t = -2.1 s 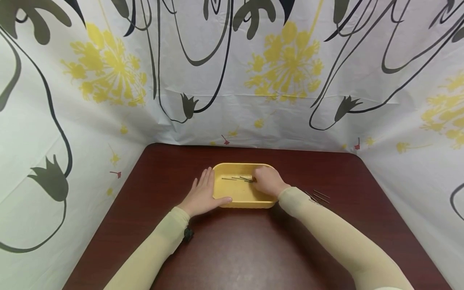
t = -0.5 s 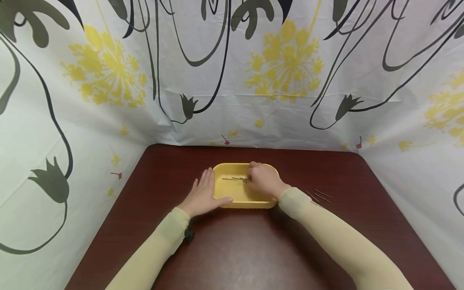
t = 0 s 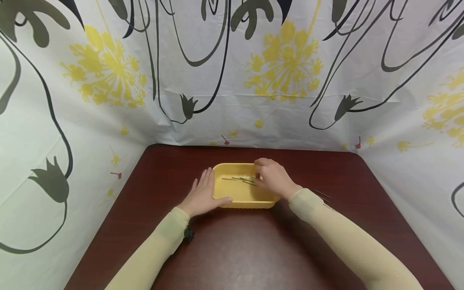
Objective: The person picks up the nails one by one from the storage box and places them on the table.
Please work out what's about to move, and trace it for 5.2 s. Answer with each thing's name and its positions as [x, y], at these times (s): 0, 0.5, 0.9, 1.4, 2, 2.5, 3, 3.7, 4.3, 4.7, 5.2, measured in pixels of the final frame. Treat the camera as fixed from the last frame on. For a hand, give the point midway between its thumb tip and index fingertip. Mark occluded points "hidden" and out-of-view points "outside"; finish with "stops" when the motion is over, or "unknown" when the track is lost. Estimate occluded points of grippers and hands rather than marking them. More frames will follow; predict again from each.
thin metal nail: [256, 178] [266, 176] [280, 172] [290, 172] [300, 184] [303, 192] [303, 194] stops
right hand: [261, 179] [273, 178] [287, 175] [300, 177] [310, 189] [313, 197] [312, 199] [314, 191] [305, 171] [294, 159] [270, 159]

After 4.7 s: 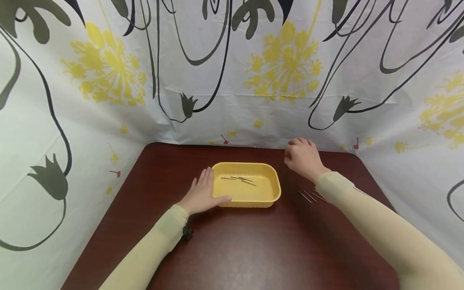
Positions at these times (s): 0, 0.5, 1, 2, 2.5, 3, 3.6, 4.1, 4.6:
thin metal nail: [249, 183] [249, 183] [249, 183] hidden hidden [245, 180] [245, 176] [250, 171] [262, 169]
right hand: [293, 158] [270, 159] [252, 167] [251, 179] [251, 179] [251, 180] [252, 177] [256, 172] [269, 171]

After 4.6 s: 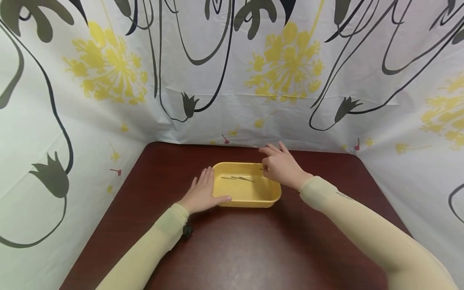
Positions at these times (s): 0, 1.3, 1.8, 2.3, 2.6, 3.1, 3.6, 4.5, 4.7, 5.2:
thin metal nail: [263, 169] [310, 193] [309, 195] [308, 194] hidden hidden hidden hidden hidden hidden
right hand: [270, 171] [321, 197] [321, 205] [318, 202] [307, 192] [291, 183] [277, 181] unknown

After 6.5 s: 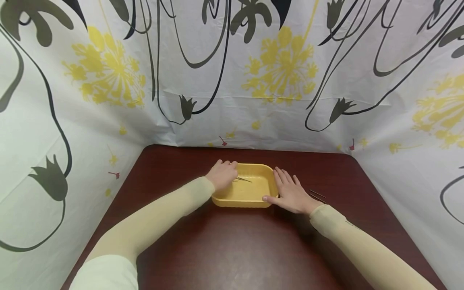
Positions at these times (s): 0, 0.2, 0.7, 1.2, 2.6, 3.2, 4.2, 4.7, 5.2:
thin metal nail: [234, 180] [232, 177] [220, 169] [196, 169] [180, 183] [176, 184] stops
left hand: [235, 178] [233, 178] [220, 168] [194, 171] [182, 183] [207, 162] [243, 174] stops

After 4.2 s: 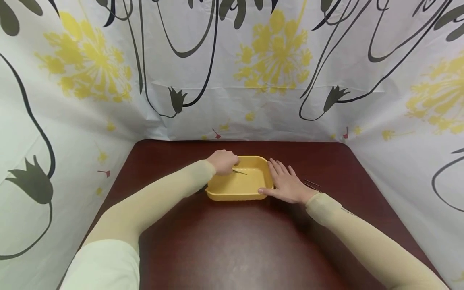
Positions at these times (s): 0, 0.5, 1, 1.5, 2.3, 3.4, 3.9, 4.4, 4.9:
thin metal nail: hidden hidden hidden [236, 171] [234, 171] [200, 164] [187, 170] [182, 174] [179, 174]
left hand: [237, 168] [237, 169] [235, 170] [237, 169] [236, 167] [197, 164] [186, 169] [181, 174] [186, 162]

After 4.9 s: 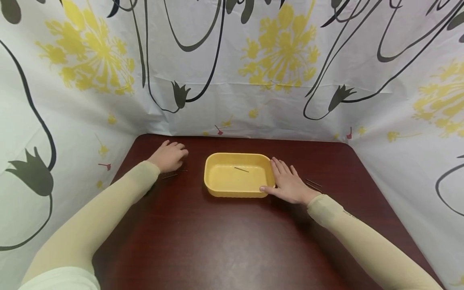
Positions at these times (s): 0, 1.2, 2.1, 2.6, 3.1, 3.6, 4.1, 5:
thin metal nail: [241, 169] [241, 169] [241, 169] [241, 169] hidden hidden hidden [251, 163]
left hand: [188, 159] [246, 161] [249, 168] [251, 168] [252, 169] [253, 168] [255, 170] [250, 163]

